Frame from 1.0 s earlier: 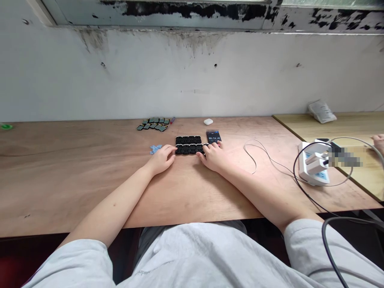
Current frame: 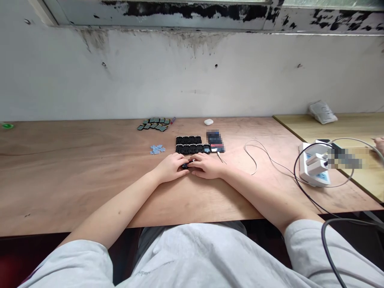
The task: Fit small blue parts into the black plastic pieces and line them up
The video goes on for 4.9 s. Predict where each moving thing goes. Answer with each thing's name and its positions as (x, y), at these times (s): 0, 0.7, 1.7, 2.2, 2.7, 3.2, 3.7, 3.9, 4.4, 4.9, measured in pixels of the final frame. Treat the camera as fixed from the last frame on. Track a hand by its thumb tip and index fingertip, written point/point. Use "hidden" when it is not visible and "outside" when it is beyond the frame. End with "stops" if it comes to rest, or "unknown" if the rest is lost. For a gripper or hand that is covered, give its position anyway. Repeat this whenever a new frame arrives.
black plastic piece: (186, 166) (163, 144) (159, 143) (161, 142) (161, 143) (160, 141) (160, 139) (163, 139) (170, 140) (175, 139)
left hand: (188, 172)/(189, 165) (160, 141)/(160, 143) (156, 141)/(152, 144) (157, 140)/(153, 142) (158, 141)/(153, 142) (160, 143)/(157, 139) (159, 139)/(156, 141) (162, 140)/(158, 143) (172, 141)/(170, 142) (176, 144)/(176, 144)
right hand: (193, 173)/(188, 168) (197, 164)/(192, 163) stops

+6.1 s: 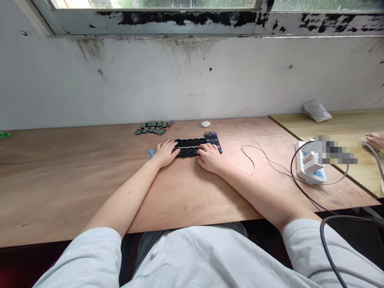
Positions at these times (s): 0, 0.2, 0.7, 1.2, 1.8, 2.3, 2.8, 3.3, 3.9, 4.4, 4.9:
black plastic piece: hidden hidden hidden (186, 169) (189, 159) (159, 147) (159, 146) (171, 151) (178, 153) stops
left hand: (178, 149)/(178, 143) (176, 150)/(177, 144) (184, 169)/(186, 168) (190, 178)/(190, 166) (184, 165)/(188, 161) (156, 145)/(157, 145) (155, 143)/(156, 145) (172, 156)/(173, 155) (175, 159)/(179, 155) (179, 164)/(183, 160) (181, 166)/(184, 163)
right hand: (198, 156)/(197, 155) (198, 155)/(201, 154) (196, 158)/(201, 160) (191, 173)/(188, 169) (194, 164)/(187, 156) (196, 166)/(191, 164) (196, 165)/(191, 165) (196, 165)/(192, 166) (195, 164)/(192, 163) (195, 164)/(189, 160) (195, 164)/(189, 160)

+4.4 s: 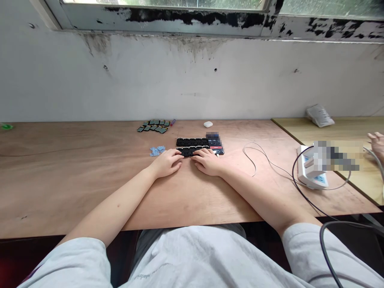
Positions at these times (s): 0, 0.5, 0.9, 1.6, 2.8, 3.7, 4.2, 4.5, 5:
black plastic piece: (205, 142) (205, 142) (205, 142) (204, 141) hidden (190, 168) stops
left hand: (180, 163)/(184, 159) (182, 165)/(186, 163) (182, 165)/(186, 162) (162, 151)/(161, 147) (164, 148)/(164, 150) (186, 163)/(185, 166) (185, 169)/(190, 168) (187, 172)/(191, 170) (187, 172)/(191, 168)
right hand: (196, 164)/(191, 159) (196, 164)/(190, 159) (196, 164)/(190, 159) (195, 154)/(202, 150) (197, 155)/(202, 158) (194, 169)/(190, 166) stops

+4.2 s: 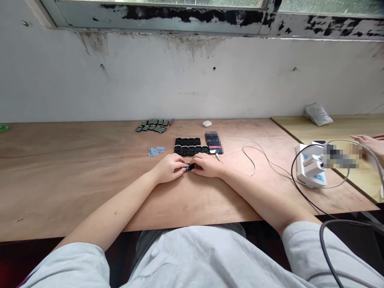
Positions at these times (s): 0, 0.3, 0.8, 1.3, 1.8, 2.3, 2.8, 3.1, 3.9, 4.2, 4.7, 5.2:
black plastic piece: (190, 167) (190, 167) (189, 167) (190, 166) (190, 165) (190, 163) (170, 139) (174, 140) (179, 141) stops
black plastic piece: (205, 150) (205, 150) (205, 150) (205, 150) (205, 150) (205, 150) (205, 150) (205, 150) (205, 150) (201, 154) (194, 161) (186, 169)
small blue part: (187, 166) hidden hidden hidden (188, 165) (187, 162) (169, 138) (172, 139) (179, 143) stops
left hand: (185, 169)/(189, 167) (186, 172)/(191, 170) (186, 172)/(190, 168) (185, 170)/(192, 167) (185, 168)/(189, 169) (184, 167)/(189, 167) (168, 144)/(168, 143) (171, 144)/(173, 143) (170, 147)/(175, 142) (163, 151)/(162, 148) (163, 152)/(164, 149) (163, 152)/(165, 151)
right hand: (193, 170)/(190, 166) (191, 172)/(191, 166) (192, 171)/(190, 165) (193, 171)/(190, 164) (193, 170)/(189, 162) (194, 167)/(189, 160) (195, 166)/(190, 163) (195, 166)/(190, 164) (195, 164)/(193, 163) (201, 152)/(205, 153) (195, 158)/(200, 163) (191, 175)/(189, 170)

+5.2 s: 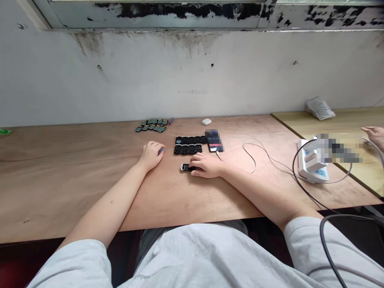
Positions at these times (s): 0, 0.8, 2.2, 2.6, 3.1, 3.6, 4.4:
black plastic piece: (187, 167) (187, 166) (189, 166) (190, 165) (190, 164) (191, 164) (172, 151)
small blue part: hidden (174, 154) (186, 166) (188, 165) (188, 164) (181, 159) (172, 153)
left hand: (162, 151)/(165, 150) (173, 153)/(172, 153) (187, 169)/(190, 167) (186, 169)/(189, 166) (186, 169)/(190, 168) (185, 167)/(189, 166) (174, 155)/(172, 153)
right hand: (191, 174)/(190, 168) (193, 168)/(191, 167) (193, 168)/(190, 165) (193, 168)/(191, 165) (193, 168)/(190, 166) (194, 167)/(189, 163) (195, 165)/(190, 163)

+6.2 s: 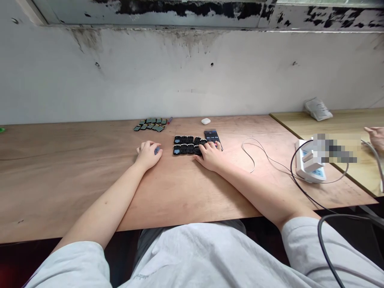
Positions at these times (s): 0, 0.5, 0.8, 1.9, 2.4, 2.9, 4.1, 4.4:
black plastic piece: (203, 142) (204, 140) (204, 139) hidden hidden hidden (187, 168) (187, 167)
right hand: (194, 155)/(199, 149) (195, 154)/(198, 147) (195, 155)/(198, 145) (194, 158)/(200, 155) (193, 159)/(197, 155) (196, 152)/(201, 151) (193, 169)/(185, 164) (193, 167)/(187, 164)

